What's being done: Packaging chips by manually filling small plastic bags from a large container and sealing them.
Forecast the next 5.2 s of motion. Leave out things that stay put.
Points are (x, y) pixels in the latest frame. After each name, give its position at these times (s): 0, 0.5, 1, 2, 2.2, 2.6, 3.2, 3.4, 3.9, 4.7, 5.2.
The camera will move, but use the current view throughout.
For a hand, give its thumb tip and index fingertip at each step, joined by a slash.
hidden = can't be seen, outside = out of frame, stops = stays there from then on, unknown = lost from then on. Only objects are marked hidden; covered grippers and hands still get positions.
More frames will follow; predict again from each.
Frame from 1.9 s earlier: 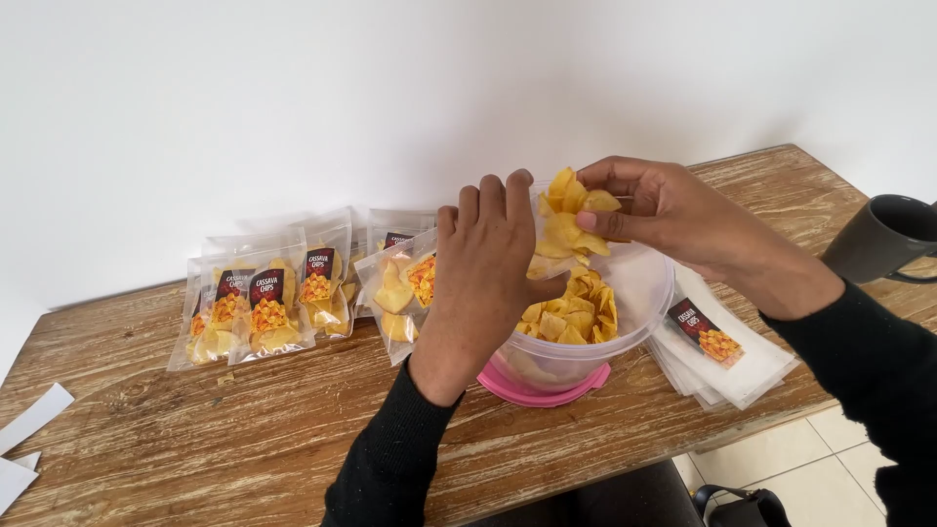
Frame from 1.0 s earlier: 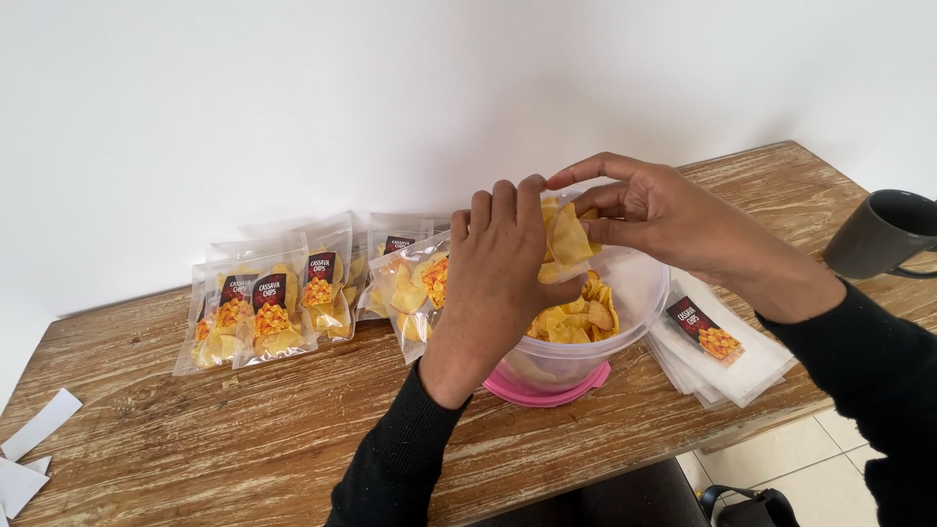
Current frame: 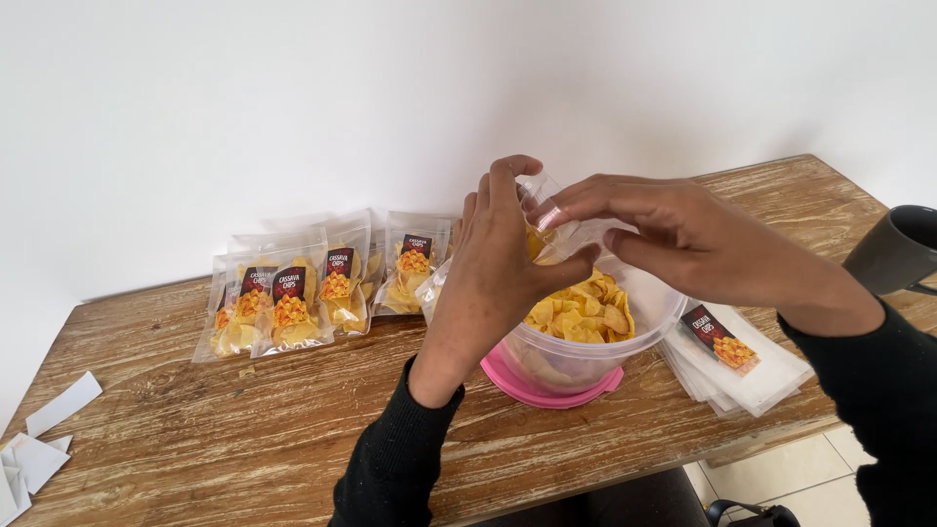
clear cassava chips bag: (490, 256) (530, 236) (446, 402) (447, 269) (449, 273) (472, 265) (530, 237) (519, 231) (443, 270) (514, 243) (545, 247)
handful of yellow chips: hidden hidden hidden (619, 209) (582, 200) (589, 203) (542, 205) (524, 210) hidden hidden hidden
handful of yellow chips: hidden hidden hidden hidden hidden hidden hidden hidden hidden (617, 169) (571, 221)
left hand: (594, 260)/(543, 178) (607, 263)/(544, 164) (494, 392)/(421, 348) (574, 255)/(533, 172) (591, 267)/(548, 171) (594, 272)/(552, 183) (598, 274)/(553, 179) (587, 258)/(539, 167) (489, 239)/(504, 145) (588, 278)/(534, 155) (607, 285)/(563, 157)
right hand: (604, 238)/(543, 220) (647, 196)/(601, 159) (585, 303)/(559, 276) (619, 206)/(607, 209) (572, 208)/(567, 200) (576, 166)/(554, 154) (588, 183)/(571, 177) (574, 209)/(544, 202) (583, 333)/(535, 287) (641, 168)/(616, 147) (580, 222)/(547, 201)

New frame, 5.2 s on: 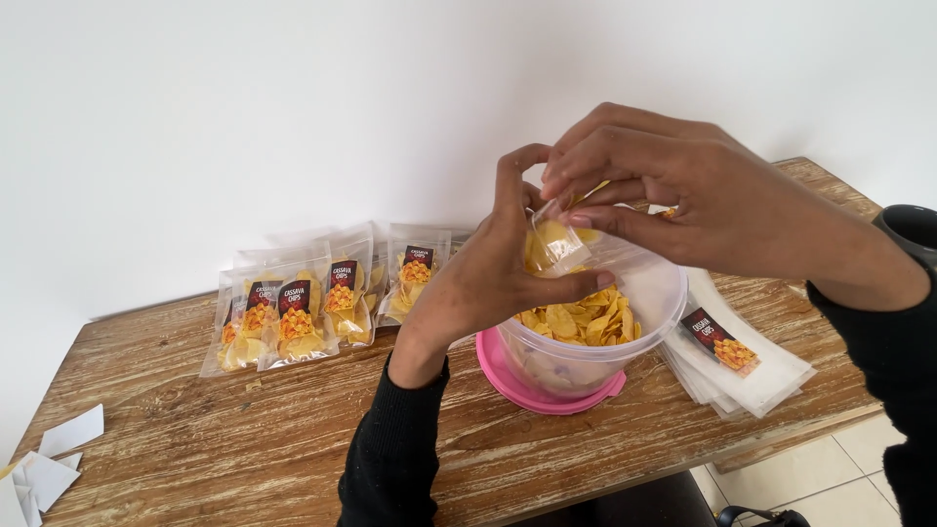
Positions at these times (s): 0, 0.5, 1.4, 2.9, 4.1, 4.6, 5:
clear cassava chips bag: (545, 249) (538, 243) (521, 233) (503, 456) (500, 464) (508, 458) (511, 461)
left hand: (605, 283)/(560, 163) (603, 284)/(560, 146) (594, 257)/(505, 131) (522, 481)/(493, 434) (530, 477)/(521, 446) (516, 473)/(493, 425) (528, 480)/(505, 448)
right hand: (577, 223)/(545, 204) (593, 184)/(579, 183) (627, 207)/(594, 185) (549, 473)/(521, 408) (556, 448)/(542, 460) (578, 476)/(545, 461) (561, 454)/(540, 389)

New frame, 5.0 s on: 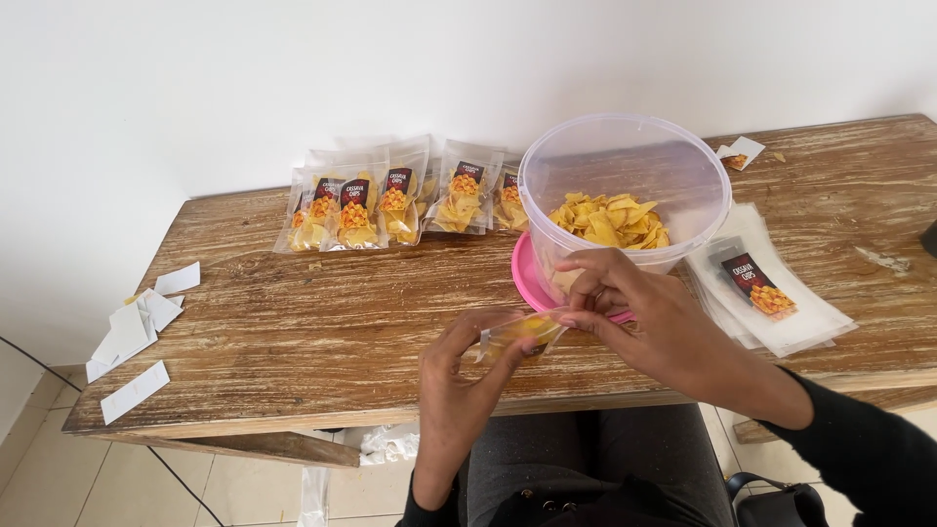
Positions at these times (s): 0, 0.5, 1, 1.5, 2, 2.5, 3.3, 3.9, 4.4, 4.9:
clear cassava chips bag: (523, 335) (518, 342) (514, 333) (529, 338) (504, 342) (481, 345) (432, 169) (441, 183) stops
left hand: (533, 343)/(519, 317) (527, 339)/(523, 331) (486, 331)/(490, 327) (505, 326)/(510, 324) (471, 336)/(491, 338) (445, 325)/(445, 322) (402, 189)/(407, 175) (554, 302)/(525, 259) (590, 303)/(573, 259) (720, 326)/(736, 311)
right hand: (566, 326)/(557, 270) (545, 343)/(537, 330) (542, 323)/(539, 315) (541, 334)/(535, 321) (510, 341)/(507, 332) (509, 340)/(495, 318) (407, 169)/(454, 134) (612, 355)/(611, 347) (780, 344)/(759, 306) (786, 319)/(766, 310)

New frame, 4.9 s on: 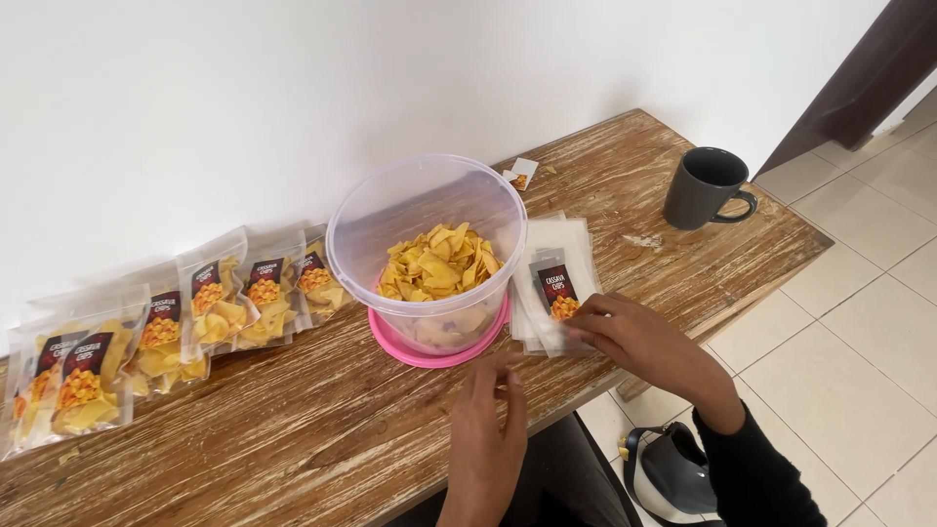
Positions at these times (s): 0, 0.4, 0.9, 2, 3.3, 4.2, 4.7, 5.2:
clear cassava chips bag: (559, 293) (564, 299) (587, 347) (576, 327) (556, 338) (544, 357) (550, 314) (232, 170)
left hand: (516, 379)/(524, 359) (543, 346)/(554, 334) (571, 327)/(583, 315) (639, 409)/(618, 344) (578, 414)/(578, 426) (606, 428)/(614, 434) (651, 371)/(671, 416) (252, 150)/(163, 105)
right hand: (578, 338)/(564, 329) (593, 313)/(583, 320) (608, 433)/(586, 415) (634, 375)/(605, 366) (592, 422)/(582, 414) (619, 497)/(568, 358) (616, 459)/(563, 329) (387, 130)/(382, 137)

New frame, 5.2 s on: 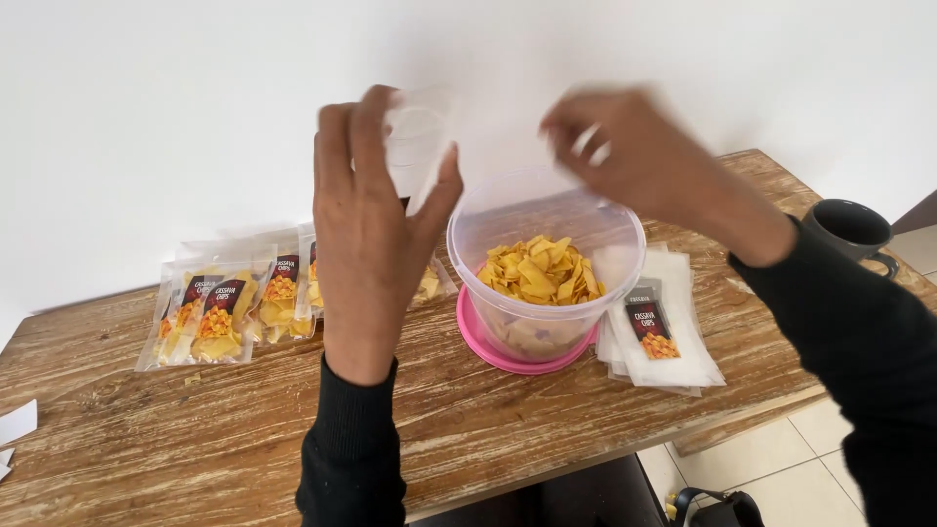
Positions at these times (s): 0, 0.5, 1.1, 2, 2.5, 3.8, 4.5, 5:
clear cassava chips bag: (413, 161) (448, 203) (474, 218) (494, 224) (506, 225) (462, 195) (463, 221) (488, 235)
clear plastic tub of chips: (543, 265) (543, 265) (543, 265) (543, 265) (543, 265) (540, 257) (541, 290) (532, 284)
handful of yellow chips: hidden hidden (561, 228) (565, 175) (554, 190) hidden hidden hidden
handful of yellow chips: hidden hidden hidden hidden hidden hidden (537, 300) (572, 167)
left hand: (449, 146)/(396, 99) (511, 229)/(423, 136) (505, 234)/(480, 152) (541, 247)/(510, 145) (554, 248)/(513, 154) (495, 200)/(455, 158) (489, 261)/(467, 164) (517, 277)/(477, 176)
right hand: (550, 143)/(541, 150) (531, 308)/(497, 268) (549, 225)/(539, 214) (569, 166)/(550, 146) (557, 187)/(518, 137) (550, 321)/(504, 268) (534, 298)/(527, 309) (587, 159)/(576, 143)

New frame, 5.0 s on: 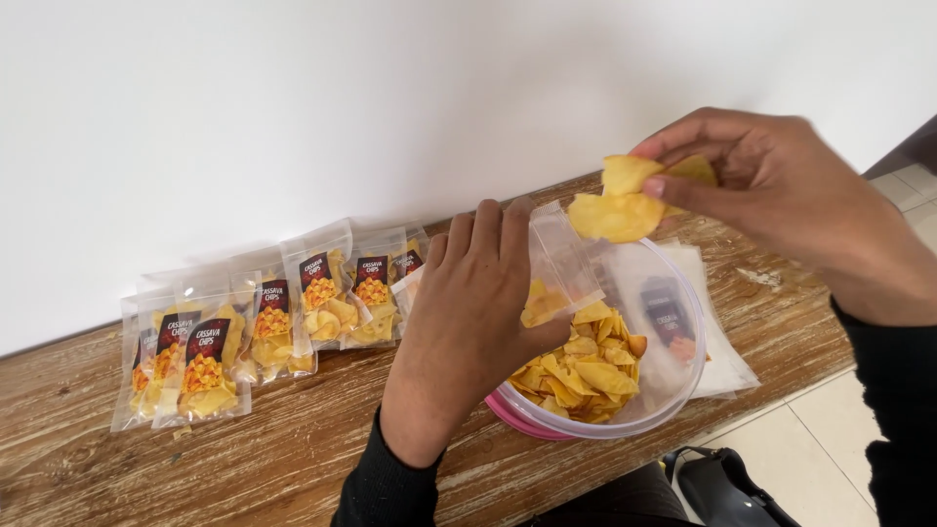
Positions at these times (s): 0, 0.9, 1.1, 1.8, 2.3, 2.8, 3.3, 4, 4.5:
clear cassava chips bag: (539, 278) (533, 275) (524, 278) (476, 253) (491, 272) (496, 281) (520, 293) (485, 272) (487, 282)
handful of yellow chips: (632, 198) (569, 260) (549, 265) hidden hidden hidden hidden hidden hidden
handful of yellow chips: hidden hidden hidden hidden hidden (586, 287) (592, 266) hidden hidden
left hand: (572, 322)/(524, 212) (587, 316)/(529, 212) (573, 324)/(517, 215) (525, 268)/(448, 192) (521, 293)/(470, 211) (530, 321)/(472, 215) (562, 336)/(515, 224) (522, 311)/(467, 228) (522, 313)/(472, 241)
right hand: (654, 191)/(635, 168) (599, 229)/(561, 229) (557, 239)/(561, 214) (555, 335)/(538, 315) (553, 407)/(485, 365) (599, 293)/(585, 298) (572, 273)/(571, 268) (568, 204)/(554, 204) (576, 398)/(552, 386)

